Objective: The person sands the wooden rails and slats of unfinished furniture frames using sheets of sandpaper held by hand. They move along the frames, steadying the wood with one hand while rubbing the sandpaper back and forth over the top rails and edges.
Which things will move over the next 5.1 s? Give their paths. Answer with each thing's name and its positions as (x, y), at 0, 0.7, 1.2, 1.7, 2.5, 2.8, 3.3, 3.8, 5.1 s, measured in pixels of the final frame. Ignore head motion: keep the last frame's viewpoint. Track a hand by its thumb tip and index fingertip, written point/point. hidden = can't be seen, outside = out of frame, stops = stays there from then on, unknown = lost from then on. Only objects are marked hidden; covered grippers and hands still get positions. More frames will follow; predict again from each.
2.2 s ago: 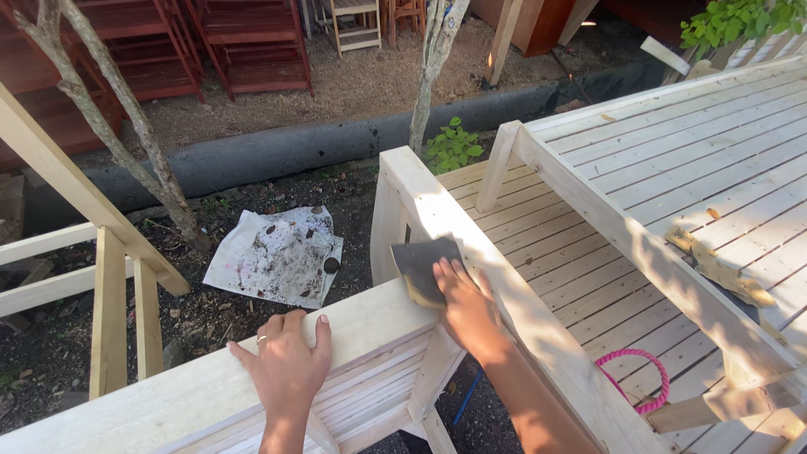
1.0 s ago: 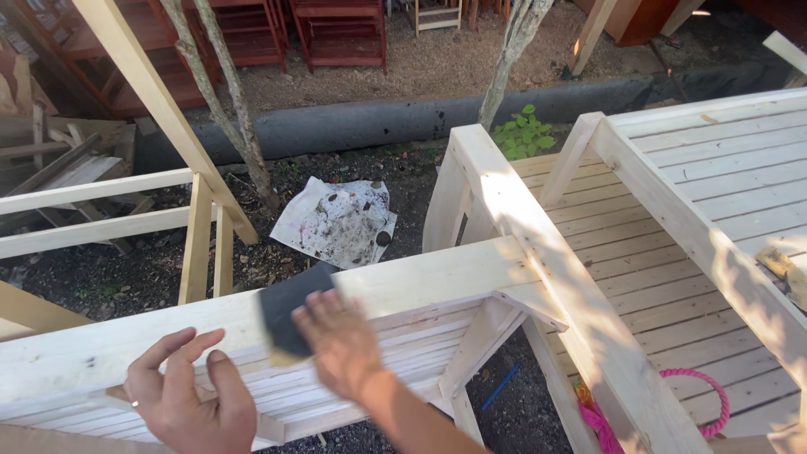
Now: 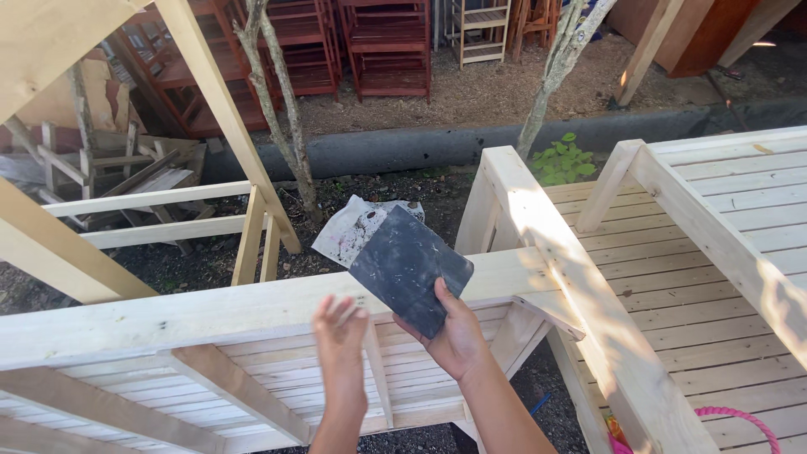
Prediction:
folded black sandpaper sheet: (410, 269) (299, 270) (283, 269) (304, 272) (436, 278) (424, 298) (422, 290) (413, 228) (455, 266)
left hand: (363, 314)/(334, 294) (285, 285)/(295, 271) (265, 288)/(274, 275) (303, 282)/(316, 274) (457, 298)/(450, 277) (446, 316)/(440, 290) (437, 307)/(436, 284) (390, 220)/(383, 232) (460, 301)/(453, 265)
right hand: (446, 275)/(420, 275) (339, 362)/(350, 318) (335, 368)/(335, 334) (399, 306)/(412, 267) (484, 269)/(486, 256) (500, 269)/(493, 252) (515, 256)/(501, 245) (507, 253)/(494, 251) (513, 251)/(502, 248)

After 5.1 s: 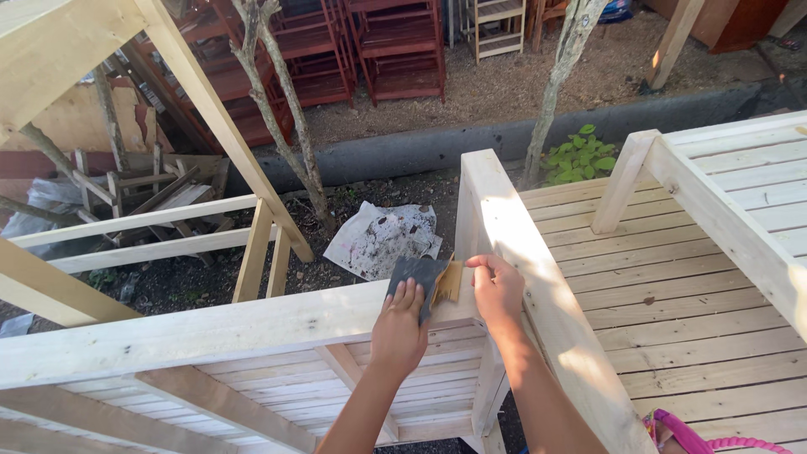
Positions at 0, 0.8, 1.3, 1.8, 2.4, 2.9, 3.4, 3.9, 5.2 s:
folded black sandpaper sheet: (421, 284) (420, 305) (414, 331) (434, 262) (430, 293) (426, 312) (446, 294) (412, 305) (439, 270)
left hand: (426, 320)/(419, 283) (418, 344)/(416, 303) (402, 388)/(403, 333) (443, 289)/(432, 256) (427, 336)/(422, 291) (409, 356)/(415, 312) (437, 337)/(433, 296) (402, 344)/(398, 301) (453, 292)/(436, 257)
right hand: (481, 267)/(470, 264) (488, 264)/(479, 255) (481, 264)/(473, 262) (483, 268)/(476, 267) (485, 272)/(479, 269) (478, 271)/(472, 270) (499, 266)/(485, 265) (492, 266)/(479, 271) (520, 248)/(500, 248)

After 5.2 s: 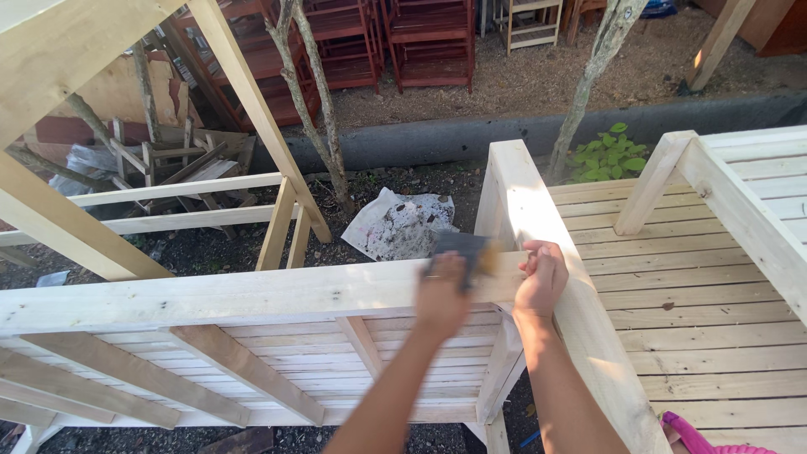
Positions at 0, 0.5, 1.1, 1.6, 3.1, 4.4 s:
folded black sandpaper sheet: (462, 259) (292, 271) (278, 289) (170, 266) (318, 242) (337, 285)
left hand: (475, 281)/(460, 245) (304, 289)/(292, 263) (267, 319)/(268, 280) (182, 289)/(185, 286) (332, 274)/(337, 285) (264, 283)/(269, 277)
right hand: (546, 243)/(525, 241) (547, 245)/(529, 242) (559, 245)/(539, 247) (353, 284)/(392, 245) (348, 282)/(348, 240) (346, 319)/(346, 280)

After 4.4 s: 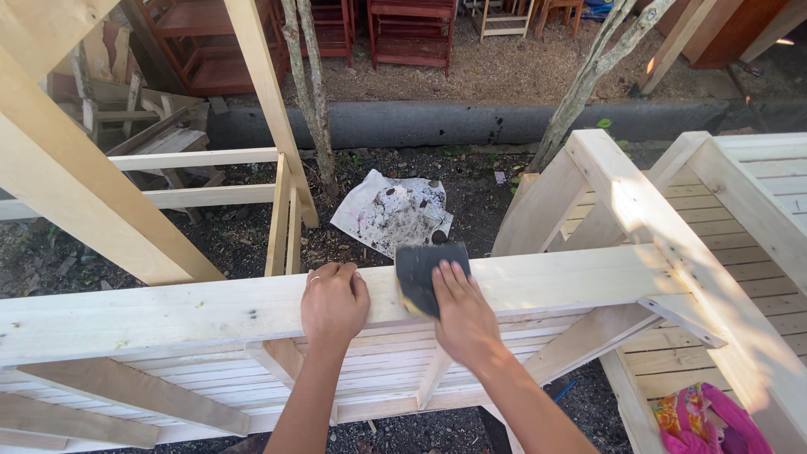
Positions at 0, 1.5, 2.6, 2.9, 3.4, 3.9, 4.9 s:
folded black sandpaper sheet: (430, 276) (467, 297) (448, 265) (459, 280) (455, 264) (462, 268) (443, 303)
right hand: (444, 312)/(441, 271) (478, 324)/(468, 284) (468, 319)/(463, 275) (473, 321)/(468, 277) (469, 312)/(468, 267) (477, 314)/(473, 268) (455, 333)/(447, 288)

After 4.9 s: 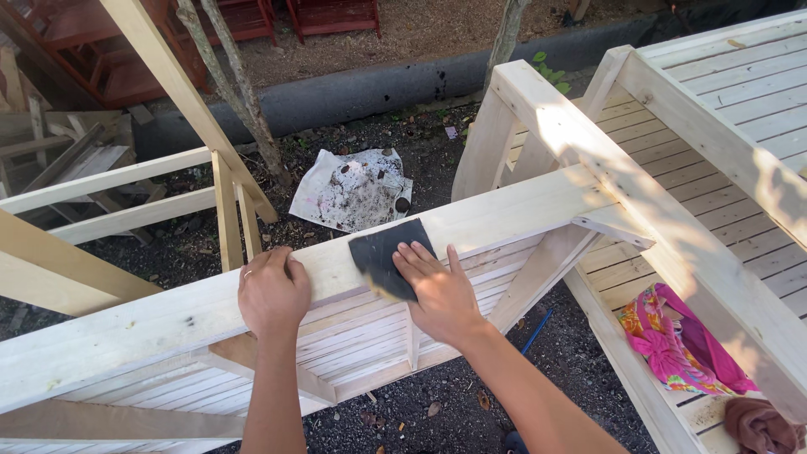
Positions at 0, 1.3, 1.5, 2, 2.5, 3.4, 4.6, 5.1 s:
folded black sandpaper sheet: (392, 259) (413, 210) (432, 233) (416, 226) (401, 225) (434, 249) (460, 239) (537, 186)
left hand: (287, 259)/(288, 249) (361, 240)/(340, 228) (357, 243)/(340, 234) (360, 245)/(342, 238) (357, 249)/(341, 243) (358, 248)/(341, 241) (360, 244)/(344, 238) (348, 249)/(336, 226)
right hand: (409, 284)/(394, 243) (414, 253)/(413, 224) (432, 259)/(422, 232) (429, 264)/(417, 241) (424, 269)/(411, 245) (456, 281)/(427, 252) (477, 268)/(454, 237) (537, 215)/(530, 198)

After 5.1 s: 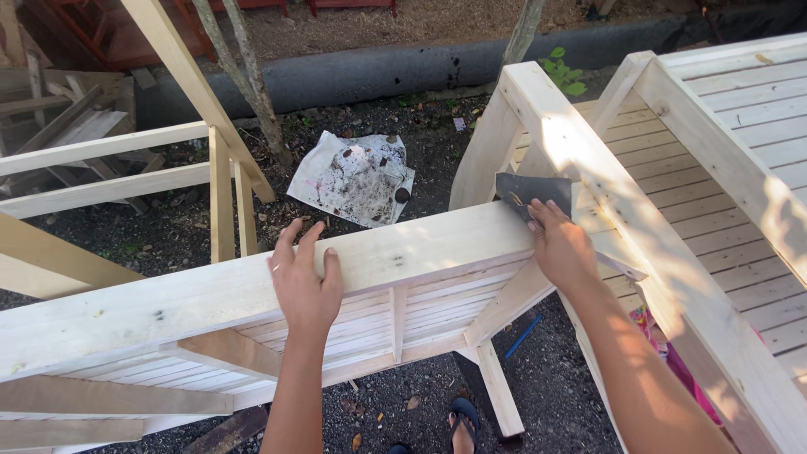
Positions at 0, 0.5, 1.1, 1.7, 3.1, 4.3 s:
folded black sandpaper sheet: (533, 201) (295, 259) (105, 427) (114, 331) (429, 241) (381, 225)
left hand: (328, 253)/(317, 227) (175, 334)/(167, 311) (83, 439)/outside (121, 349)/(119, 363) (456, 230)/(397, 231) (403, 217)/(384, 180)
right hand: (530, 230)/(525, 212) (338, 286)/(302, 272) (149, 408)/(168, 404) (350, 227)/(343, 226) (464, 133)/(448, 131) (458, 164)/(444, 165)

